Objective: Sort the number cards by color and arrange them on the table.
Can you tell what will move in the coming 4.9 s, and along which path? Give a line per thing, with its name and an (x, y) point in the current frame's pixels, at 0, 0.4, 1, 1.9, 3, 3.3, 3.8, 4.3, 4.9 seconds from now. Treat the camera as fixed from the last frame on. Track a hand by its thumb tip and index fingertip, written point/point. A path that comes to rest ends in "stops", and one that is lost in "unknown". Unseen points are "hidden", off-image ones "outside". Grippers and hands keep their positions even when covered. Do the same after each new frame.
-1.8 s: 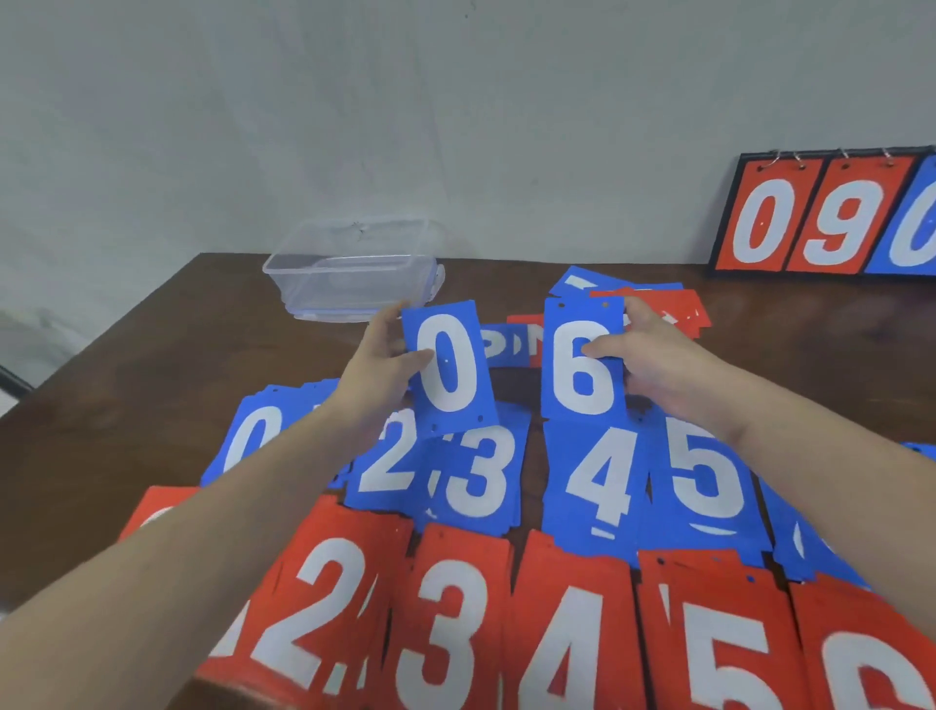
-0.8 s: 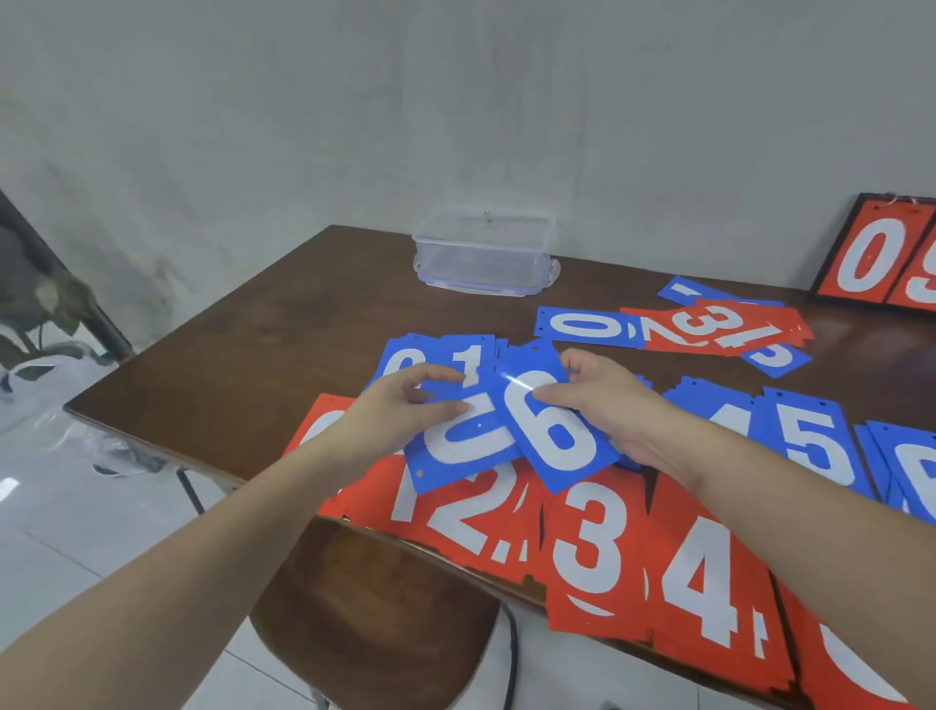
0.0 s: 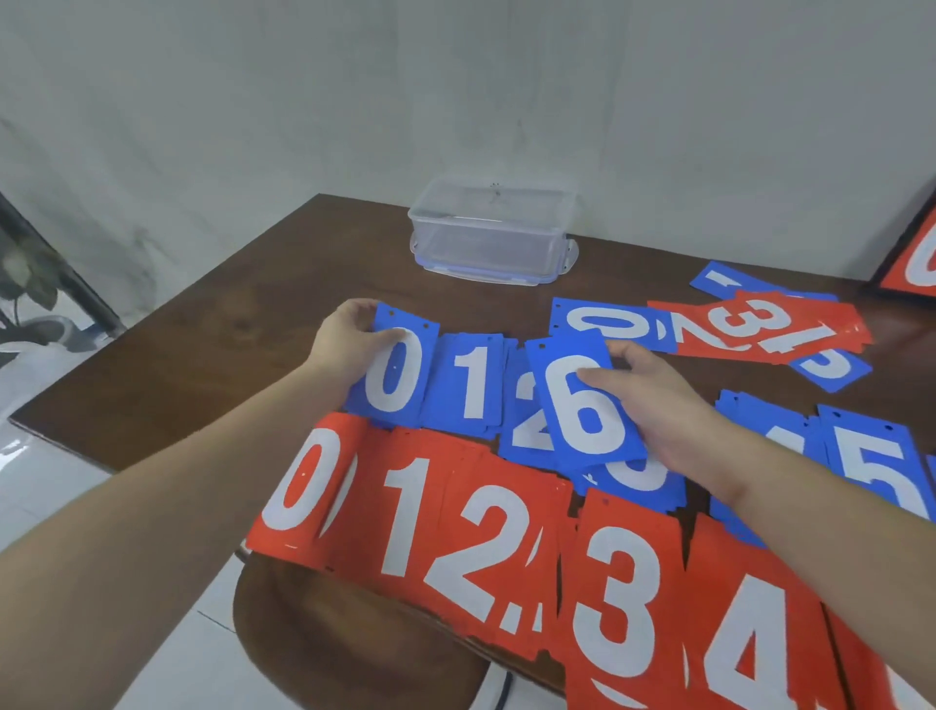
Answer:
blue number 6 card: (585, 403) (701, 401) outside outside stops
blue number 0 card: (603, 322) (603, 322) (603, 322) (586, 323) (590, 316) (610, 306) (638, 327) (511, 380) (416, 371)
red number 3 card: (750, 318) (750, 318) (750, 318) (750, 318) (758, 312) (786, 298) (767, 323) (664, 376) (576, 388)
left hand: (404, 328)/(384, 307) (493, 320)/(496, 302) (719, 392)/(733, 390) (673, 330)/(655, 299) (611, 327)/(593, 289) (614, 315)/(613, 284) (629, 349)/(638, 314) (484, 367)/(474, 337) (408, 334)/(406, 314)
right hand: (574, 369)/(582, 352) (703, 367)/(712, 352) outside (851, 362)/(844, 333) (756, 325)/(775, 283) (789, 311)/(800, 270) (786, 360)/(791, 304) (703, 376)/(688, 355) (593, 364)/(580, 338)

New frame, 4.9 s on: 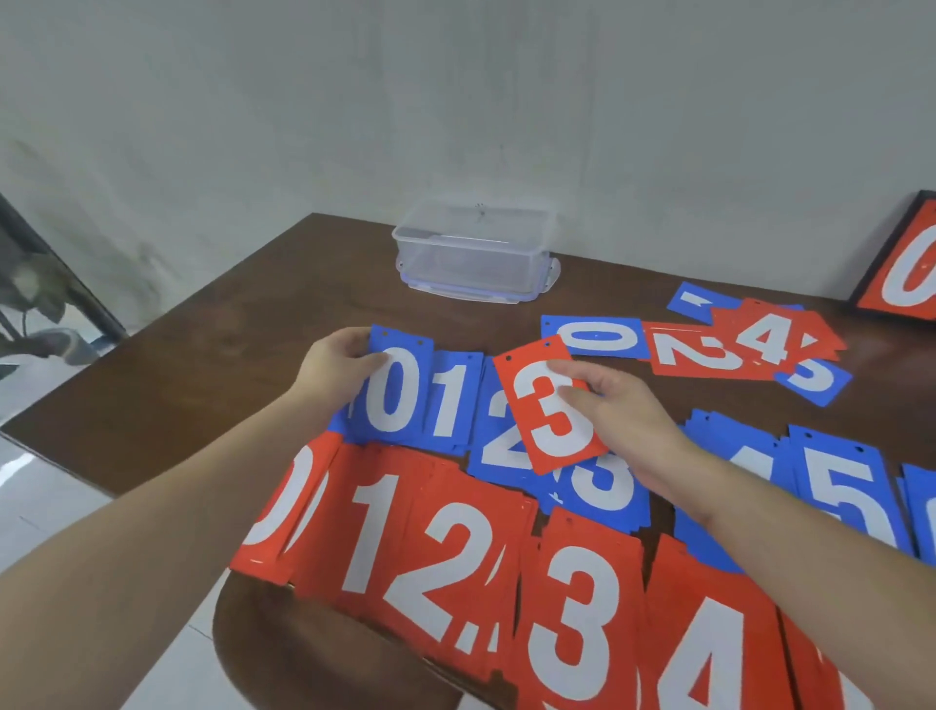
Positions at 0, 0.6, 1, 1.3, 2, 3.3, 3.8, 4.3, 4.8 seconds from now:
red number 3 card: (550, 405) (627, 426) (634, 521) (573, 577) (561, 589) stops
blue number 0 card: (595, 337) (595, 337) (595, 337) (595, 337) (595, 337) (594, 330) (634, 362) (647, 415) (542, 421)
red number 4 card: (766, 337) (766, 337) (766, 337) (766, 337) (766, 337) (759, 332) (731, 361) (705, 427) (594, 403)
left hand: (384, 351)/(383, 332) (435, 372)/(443, 363) (469, 440)/(481, 437) (465, 467)/(477, 466) (589, 408)/(601, 405) (618, 334)/(602, 316) (644, 397)/(690, 359) (650, 418)/(662, 424) (507, 413)/(493, 425)
right hand: (560, 383)/(549, 357) (628, 416)/(655, 336) (659, 458)/(654, 460) (603, 539)/(615, 529) (737, 449)/(732, 437) (774, 347)/(791, 299) (749, 381)/(756, 336) (721, 391)/(674, 421) (593, 434)/(570, 440)

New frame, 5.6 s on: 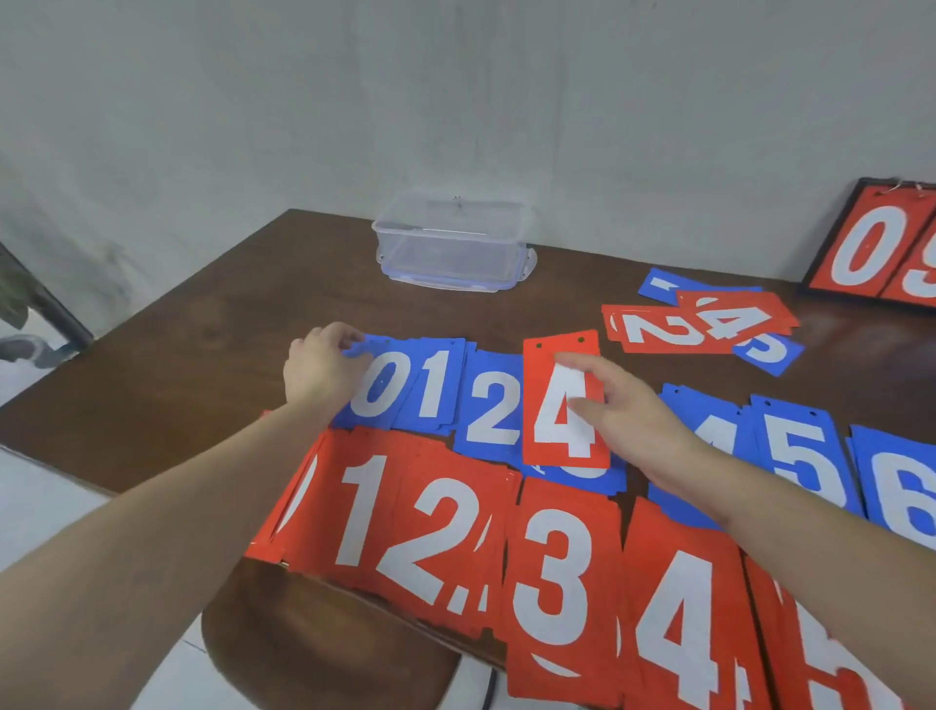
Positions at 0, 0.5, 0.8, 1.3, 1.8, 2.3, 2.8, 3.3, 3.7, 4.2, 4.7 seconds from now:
red number 4 card: (565, 401) (642, 438) (691, 552) (679, 599) (643, 594) stops
red number 2 card: (663, 329) (663, 329) (663, 329) (663, 329) (663, 329) (669, 327) (640, 324) (649, 317) (680, 303) (564, 373) (427, 506)
red number 4 card: (734, 319) (734, 319) (734, 319) (734, 319) (734, 319) (728, 323) (726, 334) (722, 338) (740, 332) (705, 388) (596, 462)
left hand: (365, 351)/(361, 340) (482, 405)/(489, 408) (544, 469)/(553, 471) (573, 471)/(585, 471) (623, 374)/(635, 368) (660, 345)/(658, 326) (643, 337)/(613, 298) (642, 331)/(619, 307) (661, 327)/(650, 285) (552, 389)/(531, 348) (402, 479)/(403, 445)
right hand: (574, 396)/(554, 356) (645, 457)/(689, 366) (709, 578)/(721, 488) (707, 548)/(715, 483) (775, 400)/(766, 380) (729, 336)/(717, 317) (750, 347)/(774, 306) (752, 344)/(758, 313) (769, 349)/(780, 302) (742, 398)/(730, 360) (616, 472)/(623, 388)

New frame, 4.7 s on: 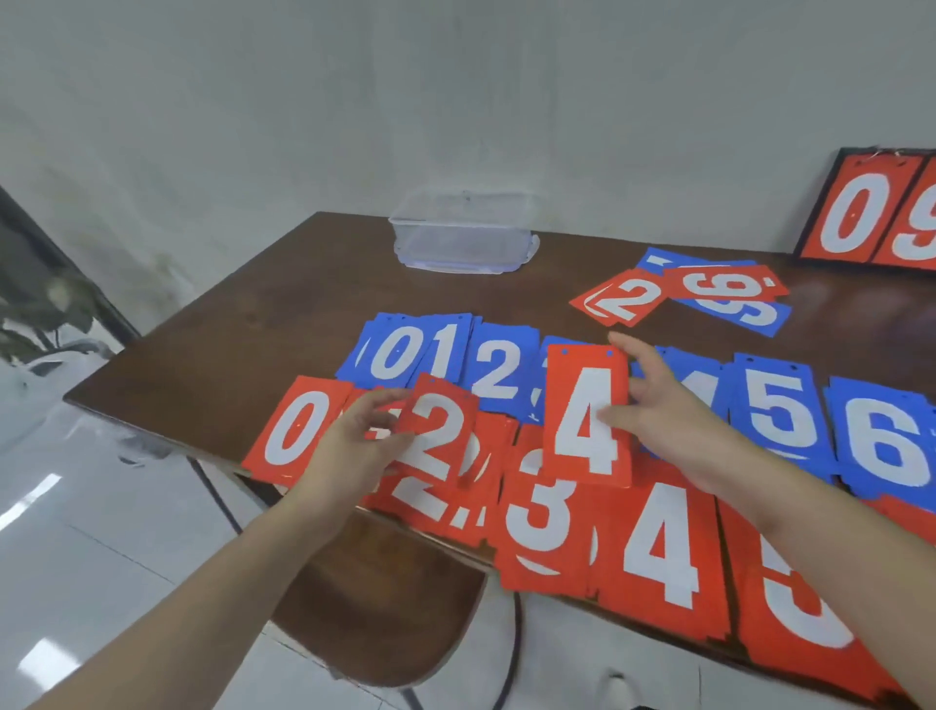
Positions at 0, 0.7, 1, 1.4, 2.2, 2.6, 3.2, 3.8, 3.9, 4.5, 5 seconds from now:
red number 2 card: (430, 435) (453, 467) (456, 475) stops
red number 4 card: (588, 416) (655, 492) (657, 526) (632, 515) stops
red number 2 card: (629, 299) (629, 299) (629, 299) (629, 299) (645, 288) (646, 293) (645, 291) (677, 289) (687, 288) (644, 277) (477, 366)
red number 6 card: (720, 284) (720, 284) (720, 284) (720, 284) (720, 283) (726, 298) (710, 307) (719, 298) (725, 291) (715, 319) (603, 379)
left hand: (411, 418)/(412, 390) (469, 444)/(478, 416) (528, 430)/(537, 407) (590, 380)/(599, 359) (646, 313)/(640, 296) (642, 299)/(635, 286) (636, 299)/(615, 282) (646, 296)/(646, 292) (653, 286)/(657, 282) (608, 302)/(607, 282) (440, 362)/(446, 354)
right hand: (596, 412)/(603, 340) (671, 456)/(679, 423) (679, 484)/(684, 447) (722, 402)/(720, 380) (719, 306)/(713, 281) (748, 298)/(759, 302) (712, 304)/(732, 280) (727, 297)/(739, 258) (733, 281)/(757, 260) (747, 276)/(738, 278) (628, 332)/(624, 332)

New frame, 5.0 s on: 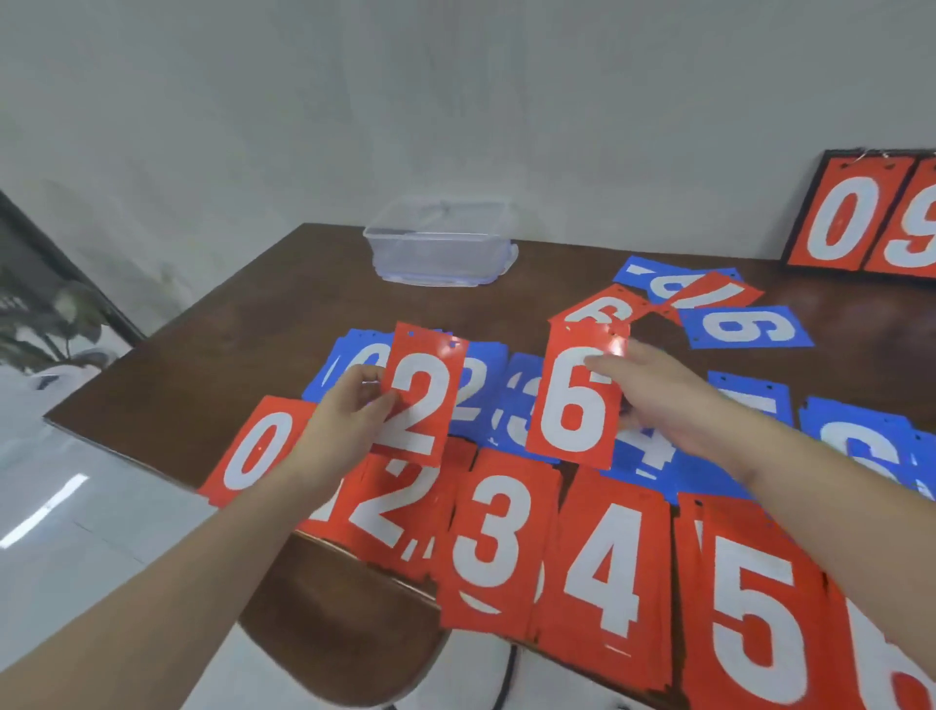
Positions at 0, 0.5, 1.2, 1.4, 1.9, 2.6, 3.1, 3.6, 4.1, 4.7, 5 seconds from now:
red number 2 card: (418, 397) (400, 493) (410, 495) stops
red number 6 card: (576, 395) (532, 446) (868, 588) (898, 642) (883, 651) stops
red number 6 card: (601, 310) (601, 310) (601, 310) (601, 310) (601, 310) (590, 322) (598, 321) (596, 313) (600, 309) (542, 364) (455, 394)
blue number 9 card: (744, 326) (744, 326) (744, 326) (744, 326) (744, 326) (735, 322) (730, 316) (761, 299) (758, 312) (649, 396) (604, 415)
left hand: (392, 388)/(398, 379) (390, 473)/(403, 423) (595, 470)/(612, 443) (645, 477)/(664, 452) (635, 413)/(647, 390) (623, 321)/(579, 295) (623, 325)/(590, 303) (599, 319)/(589, 280) (628, 312)/(595, 285) (534, 339)/(529, 338) (443, 379)/(440, 340)
right hand: (585, 355)/(580, 354) (549, 417)/(545, 396) (911, 554)/(893, 521) outside (862, 446)/(854, 442) (700, 325)/(734, 294) (708, 330)/(729, 280) (729, 311)/(766, 282) (774, 262)/(755, 284) (662, 359)/(666, 343) (610, 378)/(616, 350)

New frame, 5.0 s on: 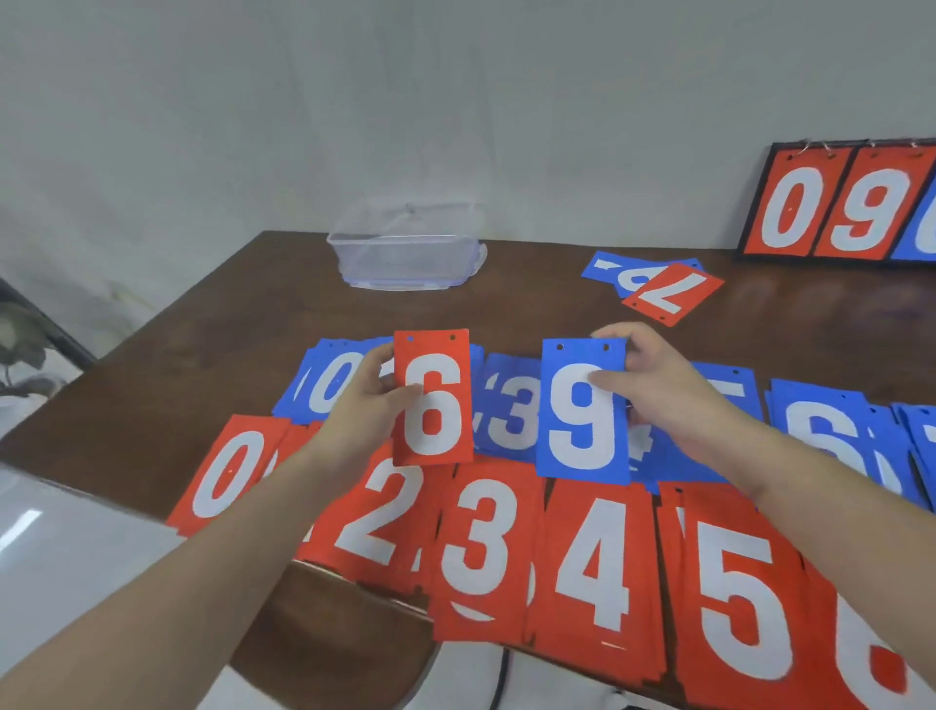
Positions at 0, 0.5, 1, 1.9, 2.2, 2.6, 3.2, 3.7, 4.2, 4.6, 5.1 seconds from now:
red number 6 card: (433, 400) (522, 472) (801, 595) (875, 588) stops
blue number 9 card: (584, 411) (670, 465) outside outside outside outside outside hidden hidden hidden hidden
red number 7 card: (673, 293) (673, 293) (673, 293) (673, 293) (673, 293) (673, 293) (673, 293) (673, 296) (742, 309) (751, 316) (760, 312)
blue number 6 card: (645, 278) (645, 278) (645, 278) (645, 278) (645, 278) (645, 278) (645, 278) (645, 275) (647, 308) (650, 313) (648, 302)
left hand: (421, 386)/(414, 346) (506, 436)/(506, 393) (783, 522)/(776, 486) outside outside (904, 430)/(926, 427) (628, 340)/(638, 334) (638, 298)/(641, 280) (642, 310)/(629, 296) (648, 318)/(646, 282) (644, 314)/(637, 284)
right hand: (586, 374)/(590, 346) (671, 426)/(681, 390) outside outside outside outside (761, 343)/(755, 330) (677, 312)/(669, 299) (717, 317)/(732, 294) (730, 325)/(745, 287) (734, 319)/(762, 281)

